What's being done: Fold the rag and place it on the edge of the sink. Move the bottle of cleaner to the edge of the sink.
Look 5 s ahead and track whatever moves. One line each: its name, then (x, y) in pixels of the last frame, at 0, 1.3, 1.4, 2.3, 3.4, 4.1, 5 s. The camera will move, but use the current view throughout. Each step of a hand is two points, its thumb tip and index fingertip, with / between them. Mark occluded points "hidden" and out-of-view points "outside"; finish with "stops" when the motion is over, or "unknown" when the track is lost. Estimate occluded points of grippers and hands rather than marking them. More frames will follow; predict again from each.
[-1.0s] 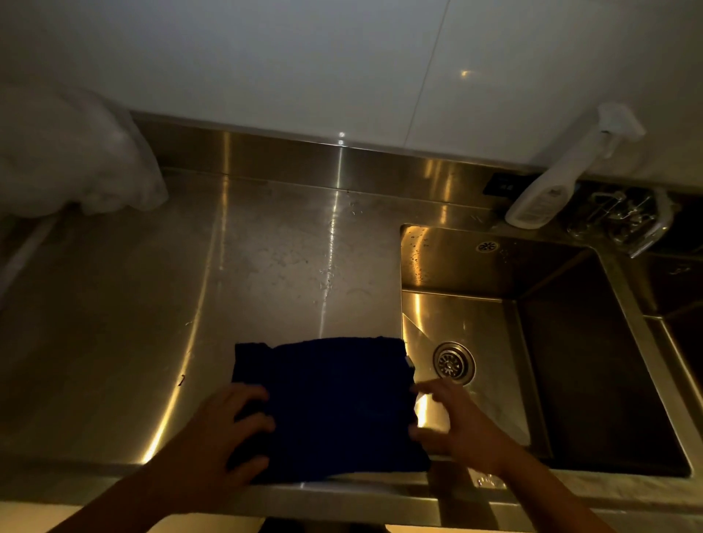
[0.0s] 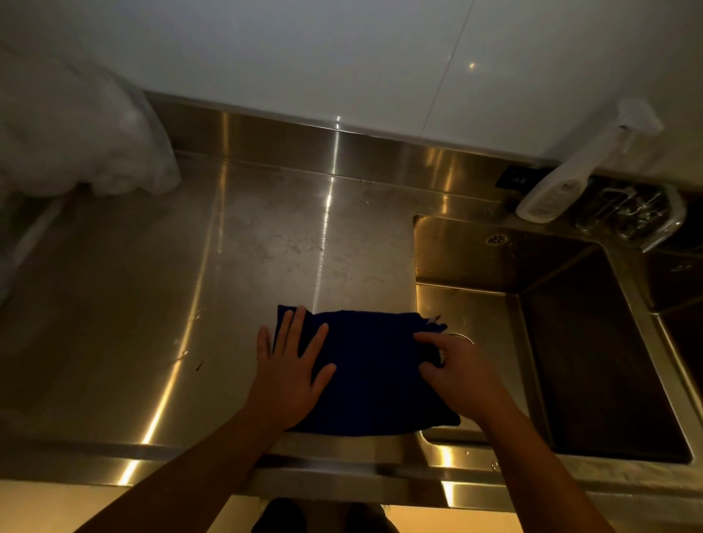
dark blue rag: (362, 371) (306, 365) (307, 363) (317, 359) stops
white spray bottle: (580, 168) (580, 168) (580, 168) (580, 168) (580, 168) (571, 169) (602, 193)
left hand: (332, 359)/(321, 320) (280, 372)/(274, 337) (284, 367)/(276, 336) (544, 320)/(541, 305) (595, 211)/(576, 179) (569, 192)/(553, 162) (610, 213)/(589, 187)
right hand: (423, 360)/(414, 327) (294, 371)/(307, 333) (296, 373)/(308, 333) (701, 355)/(695, 335) outside outside outside

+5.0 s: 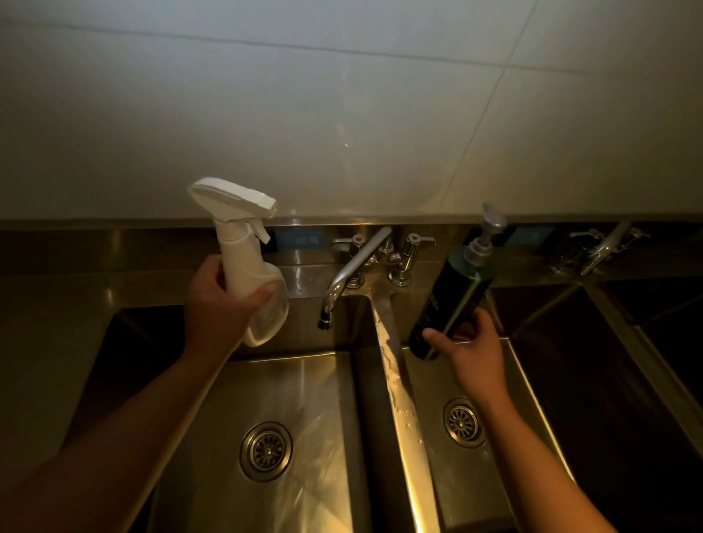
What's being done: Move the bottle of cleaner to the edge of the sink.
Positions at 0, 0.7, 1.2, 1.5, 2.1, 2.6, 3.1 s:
white spray bottle: (245, 267) (130, 366) outside outside outside outside outside
dark green pump bottle: (454, 295) (365, 387) (220, 427) (125, 420) outside outside outside
left hand: (275, 286)/(244, 258) (178, 390)/(135, 348) outside outside outside outside outside
right hand: (428, 331)/(458, 304) (339, 444)/(373, 390) (192, 491)/(230, 440) (83, 492)/(141, 429) outside outside outside

